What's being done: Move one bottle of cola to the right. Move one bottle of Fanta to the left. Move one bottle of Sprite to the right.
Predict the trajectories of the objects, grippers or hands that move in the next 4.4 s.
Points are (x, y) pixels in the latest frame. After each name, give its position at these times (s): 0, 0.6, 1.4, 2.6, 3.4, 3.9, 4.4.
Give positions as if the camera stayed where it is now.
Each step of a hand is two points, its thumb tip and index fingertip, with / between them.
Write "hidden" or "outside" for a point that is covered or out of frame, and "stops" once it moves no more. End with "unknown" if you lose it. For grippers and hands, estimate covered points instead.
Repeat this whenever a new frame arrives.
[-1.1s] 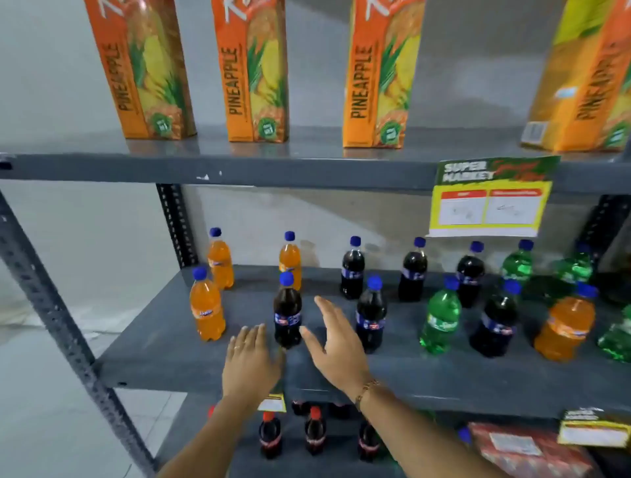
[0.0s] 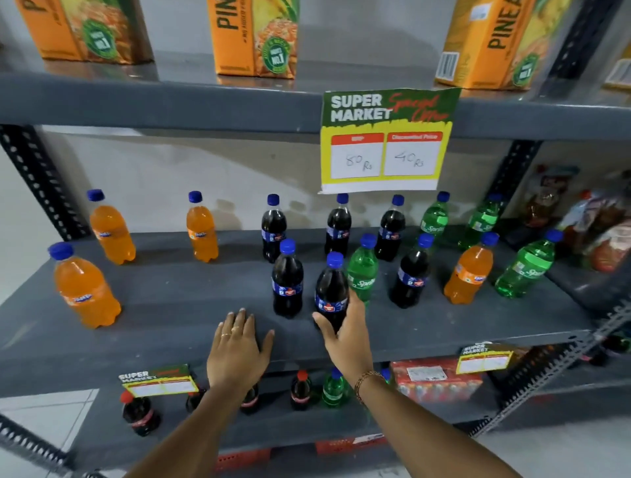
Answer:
orange Fanta bottle: (470, 271) (474, 266) (392, 289) (198, 278) stops
green Sprite bottle: (362, 269) (362, 269) (362, 269) (362, 269) (367, 280) (460, 296) (478, 267)
left hand: (270, 328)/(249, 309) (269, 329)/(249, 310) (254, 331)/(237, 317) (185, 344)/(184, 357) (277, 336)/(262, 323) (281, 334)/(261, 328) (285, 329)/(263, 327)
right hand: (314, 310)/(337, 283) (449, 279)/(491, 274) (357, 306)/(400, 283) (237, 262)/(265, 248) (352, 301)/(368, 283) (438, 308)/(466, 301) (462, 288)/(496, 278)

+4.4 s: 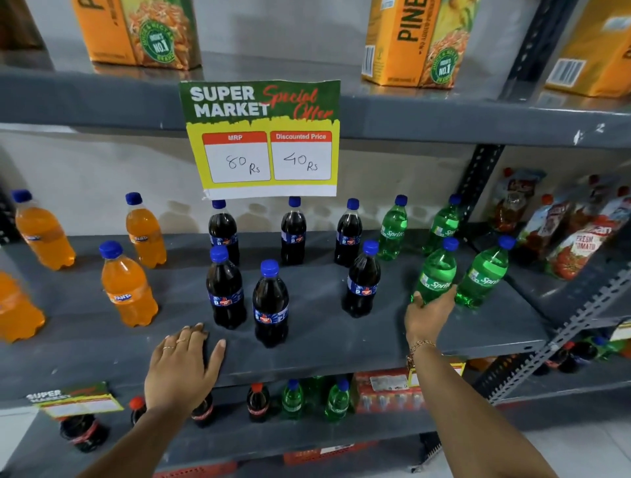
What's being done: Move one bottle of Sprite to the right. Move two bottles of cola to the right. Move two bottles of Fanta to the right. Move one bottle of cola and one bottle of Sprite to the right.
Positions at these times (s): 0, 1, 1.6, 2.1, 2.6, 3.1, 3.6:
cola bottle with blue cap: (270, 306) (301, 281) stops
orange Fanta bottle: (14, 307) (14, 307) (14, 307) (14, 307) (22, 297) (26, 307) (26, 307)
left hand: (220, 341)/(201, 338) (237, 315)/(215, 298) (181, 315)/(175, 302) (34, 326)/outside (28, 324)/(1, 313) (137, 334)/(117, 345) (358, 325)/(331, 290)
right hand: (417, 295)/(451, 286) (289, 310)/(316, 285) (247, 313)/(279, 287) (115, 325)/(161, 285) (112, 327)/(154, 292) (196, 337)/(193, 336) (404, 308)/(443, 297)

